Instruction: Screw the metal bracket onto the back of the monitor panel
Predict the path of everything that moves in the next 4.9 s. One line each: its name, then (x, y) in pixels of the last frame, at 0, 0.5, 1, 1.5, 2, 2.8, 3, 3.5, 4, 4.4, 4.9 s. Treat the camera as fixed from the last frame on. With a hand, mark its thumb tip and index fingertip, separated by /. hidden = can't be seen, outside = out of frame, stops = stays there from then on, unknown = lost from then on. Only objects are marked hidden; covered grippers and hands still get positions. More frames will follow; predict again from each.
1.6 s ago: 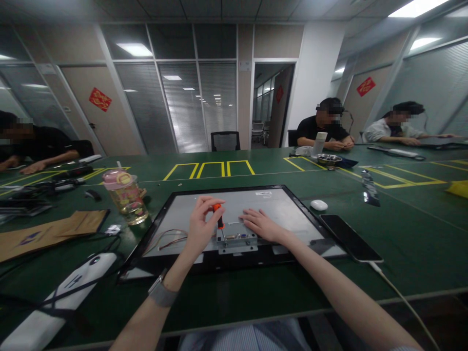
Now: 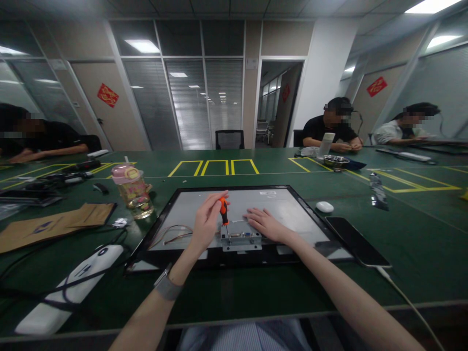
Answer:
left hand: (220, 202)/(228, 193) (222, 203)/(227, 193) (227, 207)/(230, 199) (228, 209)/(230, 200) (225, 206)/(228, 196) (222, 204)/(225, 195) (221, 203)/(228, 196) (221, 204)/(227, 194) (227, 206)/(228, 197) stops

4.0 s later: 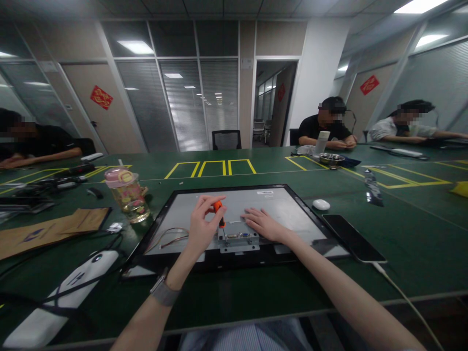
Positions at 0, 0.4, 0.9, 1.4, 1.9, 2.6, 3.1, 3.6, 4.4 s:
left hand: (223, 208)/(225, 198) (221, 208)/(225, 197) (223, 209)/(227, 201) (221, 208)/(227, 197) (223, 208)/(227, 197) (224, 207)/(227, 199) (219, 205)/(225, 195) (215, 203)/(223, 194) (222, 207)/(225, 199)

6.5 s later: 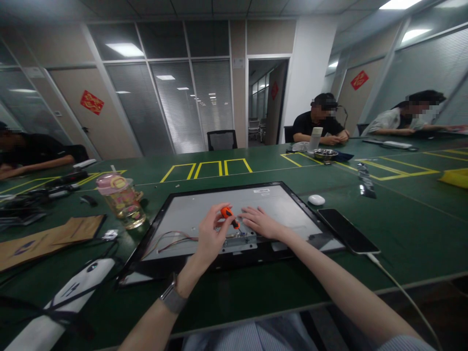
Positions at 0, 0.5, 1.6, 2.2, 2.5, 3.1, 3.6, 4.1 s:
orange and black screwdriver: (233, 220) (232, 217) (216, 212) (216, 213) (217, 213) (220, 215) (231, 220) (233, 221)
left hand: (231, 218)/(229, 207) (226, 217)/(225, 203) (209, 205)/(202, 193) (210, 206)/(205, 194) (211, 206)/(205, 194) (217, 209)/(212, 198) (229, 216)/(226, 205) (232, 218)/(230, 207)
right hand: (243, 221)/(238, 216) (244, 221)/(237, 216) (250, 239)/(252, 243) (250, 242)/(253, 244) (248, 242)/(252, 246) (256, 232)/(247, 234) (250, 213)/(246, 208) (249, 213)/(245, 207)

